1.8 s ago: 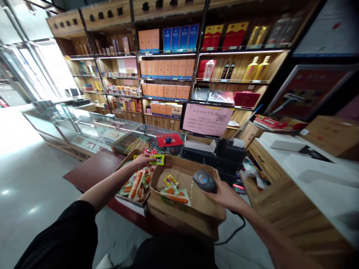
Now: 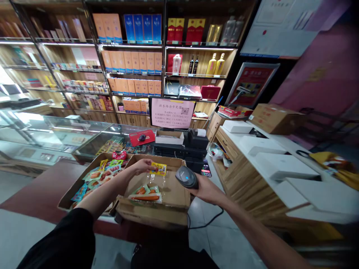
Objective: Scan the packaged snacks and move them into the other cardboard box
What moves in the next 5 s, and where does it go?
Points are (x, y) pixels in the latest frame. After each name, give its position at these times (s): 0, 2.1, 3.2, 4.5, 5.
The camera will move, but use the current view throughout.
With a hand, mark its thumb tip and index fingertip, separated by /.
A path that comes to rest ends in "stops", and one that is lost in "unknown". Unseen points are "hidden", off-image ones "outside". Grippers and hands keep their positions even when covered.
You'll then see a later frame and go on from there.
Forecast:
gray handheld barcode scanner: (187, 178) (162, 161) (180, 175) (166, 171) (158, 168)
small yellow snack packet: (158, 170) (104, 162) stops
small green sausage packet: (141, 191) (141, 191) (144, 189) (143, 158) (145, 155)
left hand: (157, 170)/(154, 166) (120, 164)/(121, 162) (151, 189)/(143, 185) (145, 159)/(142, 156) (145, 155)/(144, 153)
right hand: (186, 188)/(183, 175) (159, 168)/(160, 162) (180, 184)/(177, 176) (167, 180)/(163, 169) (157, 176)/(156, 167)

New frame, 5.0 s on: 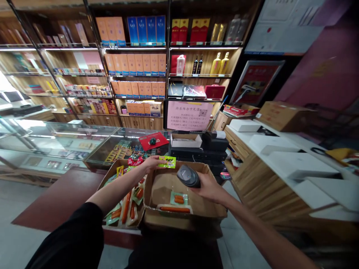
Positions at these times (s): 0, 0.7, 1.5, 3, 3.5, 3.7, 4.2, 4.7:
gray handheld barcode scanner: (188, 177) (166, 171) (215, 188) (189, 178) (182, 178) (181, 177) (204, 185) (231, 192)
small green sausage packet: (179, 200) (179, 200) (180, 200) (169, 164) (132, 165) (124, 171) hidden hidden
long yellow-backed sausage packet: (175, 210) (175, 210) (175, 210) (175, 210) (175, 210) (175, 210) (175, 210) (178, 200)
left hand: (169, 162)/(166, 159) (121, 161)/(119, 164) (187, 204)/(175, 198) (166, 165)/(164, 161) (129, 164)/(128, 163) (115, 175)/(114, 174) (171, 194)/(169, 188) unknown
right hand: (190, 187)/(185, 176) (166, 180)/(164, 171) (220, 200)/(212, 189) (190, 189)/(186, 175) (182, 187)/(180, 179) (182, 185)/(181, 177) (206, 195)/(201, 184) (234, 205)/(226, 192)

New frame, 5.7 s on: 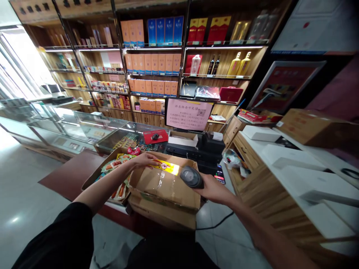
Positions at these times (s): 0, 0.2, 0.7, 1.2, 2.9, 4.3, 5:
gray handheld barcode scanner: (191, 177) (183, 175) (176, 170) (143, 169) (82, 212) (52, 220) (131, 177)
shallow cardboard box: (165, 183) (165, 183) (165, 183) (165, 183) (172, 167) hidden (115, 173)
shallow cardboard box: (111, 176) (111, 176) (111, 176) (111, 176) (110, 181) (126, 178) (179, 182)
long yellow-backed sausage packet: (166, 167) (159, 163) (129, 149) (104, 157) (113, 165) hidden hidden
left hand: (159, 167)/(159, 163) (153, 162)/(154, 160) (124, 151)/(126, 152) (133, 182)/(147, 176) (103, 202)/(101, 200) (83, 220)/(87, 209) (142, 182)/(141, 180)
right hand: (192, 188)/(188, 177) (184, 185)/(180, 175) (173, 178)/(174, 170) (147, 178)/(148, 168) (175, 192)/(174, 195) (163, 162)/(162, 160) (208, 198)/(210, 193)

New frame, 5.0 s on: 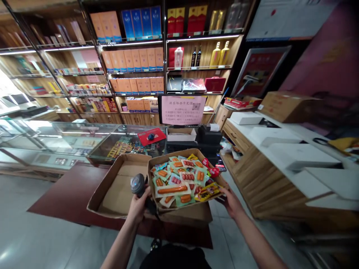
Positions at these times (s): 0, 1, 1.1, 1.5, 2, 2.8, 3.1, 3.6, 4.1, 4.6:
gray handheld barcode scanner: (138, 185) (134, 178) (153, 179) (197, 186) (203, 181) (205, 165) (199, 164) (192, 167) (187, 161) (183, 163)
shallow cardboard box: (186, 179) (175, 178) stops
small yellow snack packet: hidden hidden hidden hidden hidden (187, 163) (170, 156) (166, 158) (167, 153) (142, 158)
left hand: (152, 188)/(149, 186) (148, 185)/(149, 181) (159, 191)/(158, 181) (138, 175)/(140, 175) (142, 175)/(143, 174) (181, 167)/(183, 166) (176, 160)/(171, 157) (170, 158)/(164, 157) (167, 152)/(162, 151) (138, 155)/(137, 154)
right hand: (218, 189)/(218, 184) (161, 207)/(165, 180) (150, 198)/(156, 173) (193, 195)/(196, 192) (197, 188)/(199, 189) (207, 174)/(203, 166) (201, 175)/(199, 173) (194, 175)/(191, 170) (187, 169)/(187, 167) (182, 170)/(183, 167)

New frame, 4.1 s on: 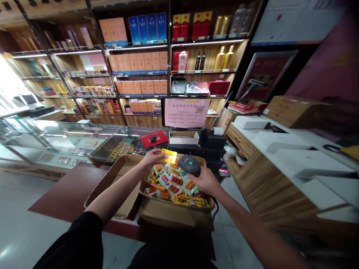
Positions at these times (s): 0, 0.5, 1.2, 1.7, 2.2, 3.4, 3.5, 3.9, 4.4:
gray handheld barcode scanner: (190, 165) (185, 167) (194, 168) (197, 170) stops
small yellow snack packet: (169, 156) (145, 160) (123, 178) stops
small green sausage packet: hidden hidden hidden (167, 160) (170, 160) (122, 188) (118, 191) stops
left hand: (169, 155)/(164, 153) (139, 157)/(139, 156) (178, 172)/(176, 163) (169, 159)/(166, 160) (175, 158)/(170, 158) (124, 166)/(123, 166) (136, 164)/(134, 164) (173, 182)/(176, 172) (178, 180)/(180, 178)
right hand: (190, 174)/(189, 171) (184, 174)/(185, 171) (193, 174)/(193, 170) (198, 178)/(197, 175) (196, 179)/(193, 173) unknown

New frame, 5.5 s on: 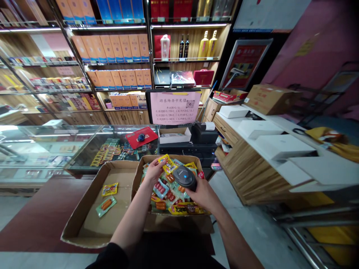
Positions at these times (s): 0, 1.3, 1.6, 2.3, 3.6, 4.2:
gray handheld barcode scanner: (184, 177) (183, 171) (186, 174) (195, 180) (188, 181) (186, 176)
yellow-backed packet of red mini sausages: (167, 164) (109, 180) (92, 214) stops
small green sausage packet: hidden hidden hidden (169, 176) (171, 165) (128, 168)
left hand: (168, 160)/(165, 159) (107, 177)/(108, 176) (125, 176)/(125, 173) (164, 181)/(173, 175) (171, 165)/(168, 164) (129, 168)/(127, 168)
right hand: (186, 187)/(186, 181) (183, 180)/(184, 177) unknown

